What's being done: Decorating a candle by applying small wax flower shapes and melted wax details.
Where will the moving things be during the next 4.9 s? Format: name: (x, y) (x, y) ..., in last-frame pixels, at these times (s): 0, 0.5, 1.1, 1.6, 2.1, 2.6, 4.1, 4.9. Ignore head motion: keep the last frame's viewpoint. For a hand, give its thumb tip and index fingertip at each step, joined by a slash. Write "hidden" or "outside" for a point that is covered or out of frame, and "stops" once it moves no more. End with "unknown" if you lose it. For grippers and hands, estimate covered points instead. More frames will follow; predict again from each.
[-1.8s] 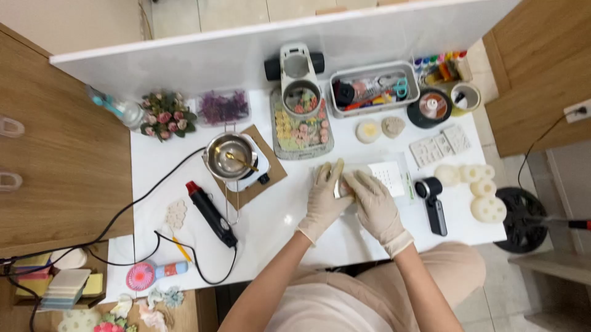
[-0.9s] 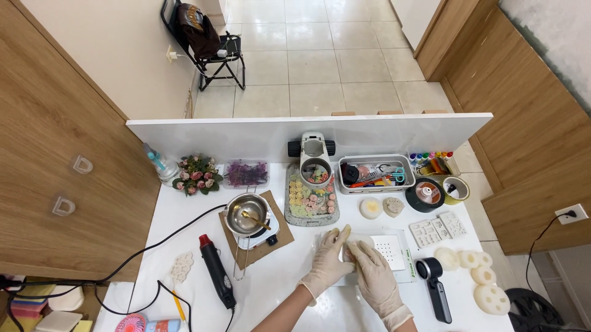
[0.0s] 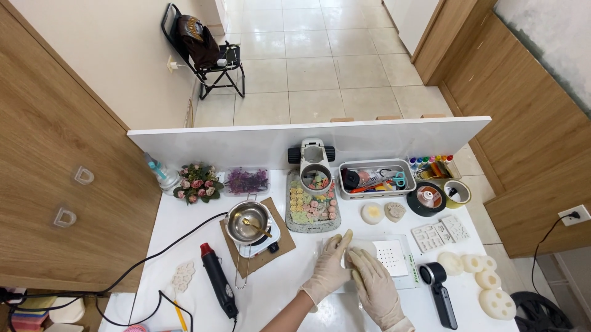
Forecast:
white pebble-shaped candle with pink flowers: (358, 254) (361, 258) (362, 258) (362, 259) (364, 260) (365, 263) (368, 270) (371, 268)
left hand: (355, 270)/(349, 230) (367, 274)/(349, 233) (367, 276)/(349, 235) (365, 279)/(348, 237) (366, 281)/(347, 239) (361, 289)/(347, 242) (366, 299)/(345, 251) (341, 300)/(326, 267)
right hand: (355, 276)/(353, 252) (381, 278)/(387, 263) (387, 284)/(387, 275) (381, 281)/(387, 278) (383, 277)/(388, 272) (386, 271)/(391, 267) (394, 276)/(396, 267) (402, 279)/(401, 271)

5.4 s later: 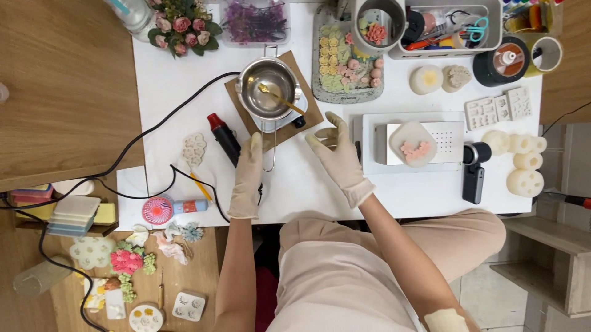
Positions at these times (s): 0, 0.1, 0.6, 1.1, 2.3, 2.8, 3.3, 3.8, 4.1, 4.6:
steel melting pot with wire handle: (269, 89) (269, 89) (262, 86) (322, 110) (380, 134) stops
small gold spoon: (281, 100) (281, 100) (270, 91) (347, 98) (409, 131) (432, 122) (433, 121) (434, 122) (431, 124) (432, 126)
left hand: (257, 137)/(259, 138) (259, 132)/(278, 136) (267, 132)/(272, 152) (309, 163)/(303, 179) (344, 188)/(340, 193) (353, 183)/(345, 196) stops
right hand: (310, 141)/(329, 115) (295, 126)/(319, 106) (288, 99)/(292, 92) (382, 104)/(373, 98) (458, 120)/(440, 123) (479, 104)/(461, 112) (473, 95)/(457, 107) (473, 92)/(459, 105) (473, 93)/(459, 106) (470, 94)/(455, 109)

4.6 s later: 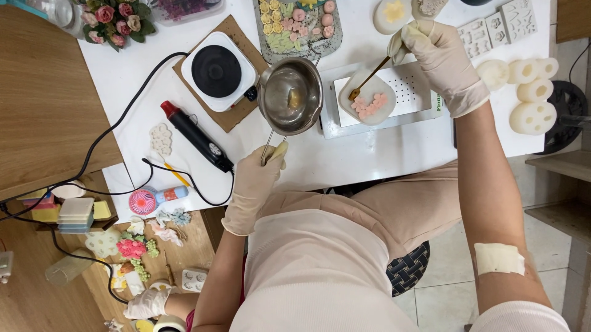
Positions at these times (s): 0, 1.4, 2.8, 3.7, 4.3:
steel melting pot with wire handle: (291, 96) (289, 97) (177, 66) (175, 57) (186, 74)
small gold spoon: (371, 76) (368, 71) (206, 70) stops
left hand: (286, 149)/(284, 160) (286, 149)/(284, 162) (208, 113)/(220, 131) (195, 107)/(200, 104) (141, 129)/(118, 119)
right hand: (405, 32)/(395, 52) (386, 30)/(382, 47) (314, 30)/(313, 14) (308, 10)/(305, 1) (356, 51)/(360, 44)

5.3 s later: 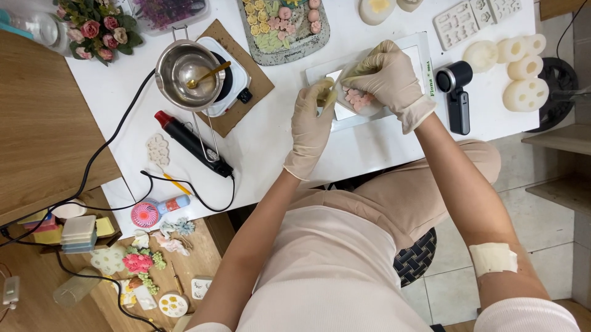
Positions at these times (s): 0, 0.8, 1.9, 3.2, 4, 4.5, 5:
small pink wax flower: (345, 85) (348, 90) (350, 94) (357, 97) (358, 98) (361, 98) (364, 101)
left hand: (334, 98)/(329, 82) (337, 101)/(334, 81) (345, 101)/(346, 84) (343, 99)/(351, 87) (347, 90)/(348, 81) (343, 98)/(349, 88) (343, 103)/(344, 91)
right hand: (347, 83)/(358, 74) (354, 73)/(364, 78) (357, 122)/(382, 80) stops

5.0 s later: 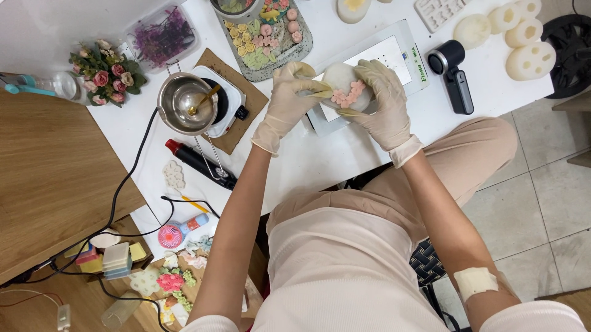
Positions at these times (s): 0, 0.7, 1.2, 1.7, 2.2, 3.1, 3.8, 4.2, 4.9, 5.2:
white pebble-shaped candle with pink flowers: (346, 89) (342, 86) (340, 85) (334, 82) (319, 92) (316, 95) (323, 93) (336, 93) (337, 91) (333, 85)
small pink wax flower: (334, 91) (330, 90) (328, 89) (324, 98) stops
small pink wax flower: hidden hidden hidden hidden hidden hidden (327, 72) (348, 76) (350, 79) (353, 85)
left hand: (328, 98)/(327, 87) (327, 90)/(314, 70) (331, 88)/(318, 73) (313, 81)/(299, 69) (348, 122)/(304, 89) (332, 116)/(302, 86) (333, 115)/(305, 78) (331, 119)/(324, 73) (331, 118)/(325, 71) (323, 122)/(302, 66)
right hand: (341, 115)/(356, 71) (341, 112)/(356, 69) (339, 112)/(354, 68) (335, 105)/(358, 67) (345, 110)/(364, 84) (347, 82)/(338, 58) (348, 87)/(351, 70) (355, 82)/(348, 63) (353, 85)/(361, 76) (355, 90)/(364, 86)

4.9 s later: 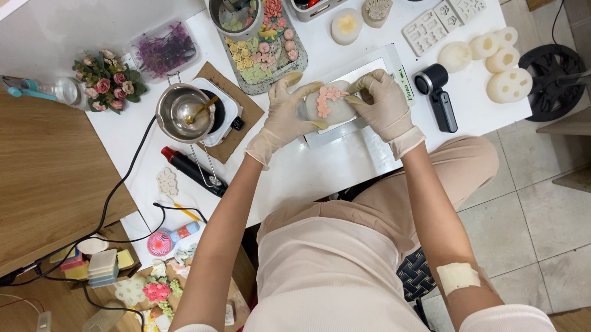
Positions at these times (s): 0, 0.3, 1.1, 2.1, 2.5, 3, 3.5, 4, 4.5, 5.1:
steel melting pot with wire handle: (186, 113) (186, 113) (197, 102) (299, 98) (304, 100) (275, 98) (262, 103) (264, 103) (269, 103) (230, 110)
small gold spoon: (202, 110) (202, 110) (202, 110) (325, 101) (329, 108) (368, 86) (371, 86) (369, 88) (371, 87) (249, 114)
left hand: (325, 130)/(321, 87) (317, 134)/(300, 81) (196, 133)/(224, 139) (297, 161)/(300, 159) (303, 161)/(305, 160) (282, 149)/(287, 158) (269, 152)/(276, 159) (271, 150)/(278, 159) (276, 151)/(282, 160) (239, 148)/(255, 162)
right hand: (347, 100)/(354, 92) (348, 105)/(357, 102) (319, 124)/(326, 102) (363, 99)/(355, 101) (377, 91)/(359, 101) (425, 78)/(404, 87) (420, 79)/(402, 86) (411, 83)/(394, 88) (420, 84)/(401, 90) (336, 113)/(335, 98)

